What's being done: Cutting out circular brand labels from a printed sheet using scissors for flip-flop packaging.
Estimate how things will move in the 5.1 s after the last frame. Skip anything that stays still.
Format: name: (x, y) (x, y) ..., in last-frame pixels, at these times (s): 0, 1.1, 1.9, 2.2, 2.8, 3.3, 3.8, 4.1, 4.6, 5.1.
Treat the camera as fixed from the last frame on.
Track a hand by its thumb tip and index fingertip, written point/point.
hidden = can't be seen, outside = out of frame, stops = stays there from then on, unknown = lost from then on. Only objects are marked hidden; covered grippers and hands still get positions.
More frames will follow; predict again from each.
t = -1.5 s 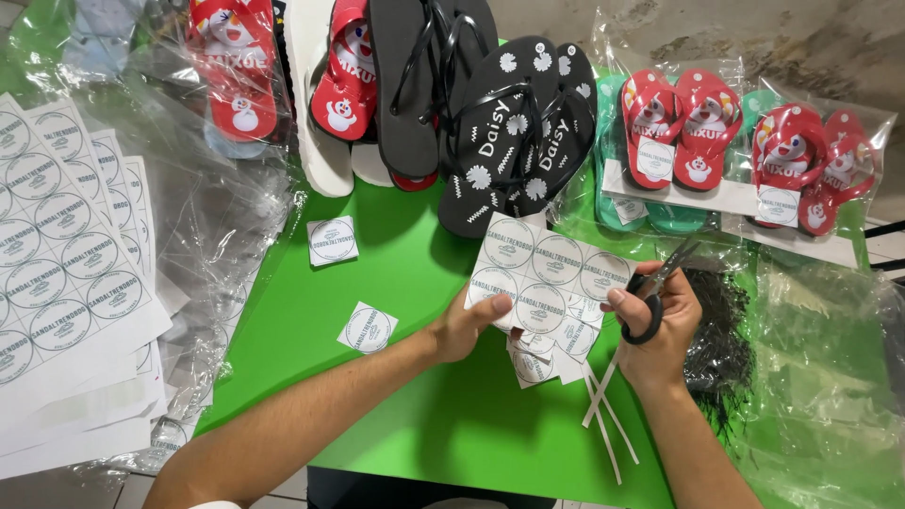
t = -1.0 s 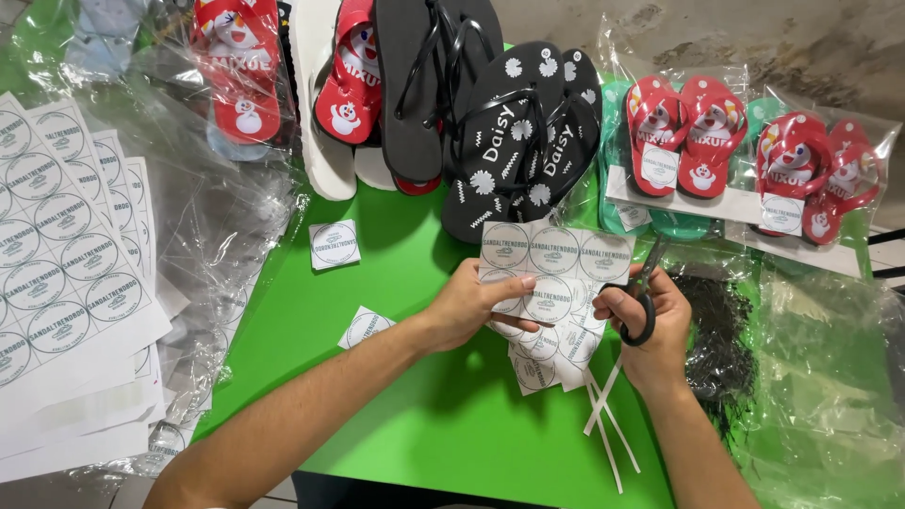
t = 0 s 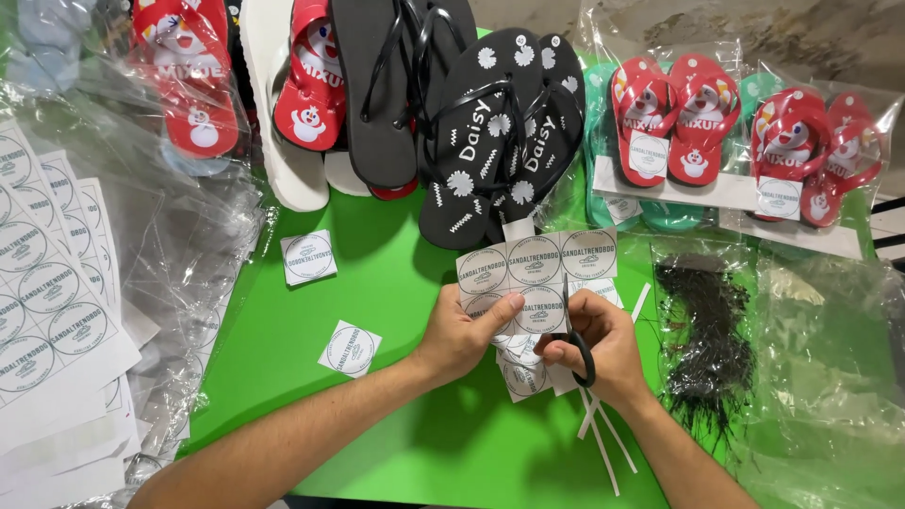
left hand: (520, 299)/(527, 304) (519, 303)/(526, 310) (517, 307)/(525, 315) (518, 305)/(524, 317) (516, 302)/(514, 317) (516, 301)/(522, 306) (516, 301)/(524, 302) (516, 301)/(526, 294) (518, 302)/(526, 296) (519, 304)/(528, 307)
right hand: (539, 348)/(552, 324) (541, 338)/(555, 326) (543, 339)/(556, 327) (543, 340)/(555, 328) (540, 342)/(564, 329) (541, 341)/(564, 330) (542, 343)/(563, 332) (542, 341)/(566, 332) stops

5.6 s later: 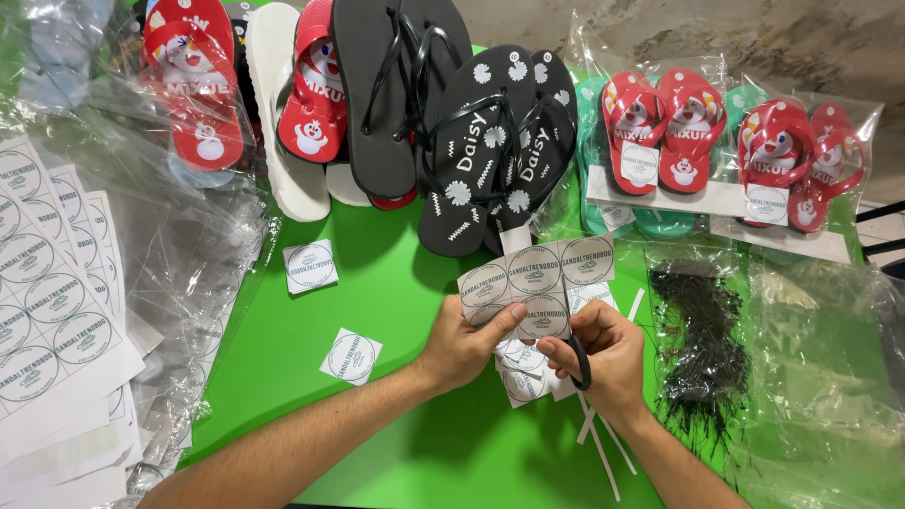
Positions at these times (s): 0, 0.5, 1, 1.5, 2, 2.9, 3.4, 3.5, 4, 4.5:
left hand: (524, 308)/(531, 310) (525, 308)/(533, 311) (524, 308)/(532, 311) (527, 312)/(532, 314) (528, 313)/(531, 329) stops

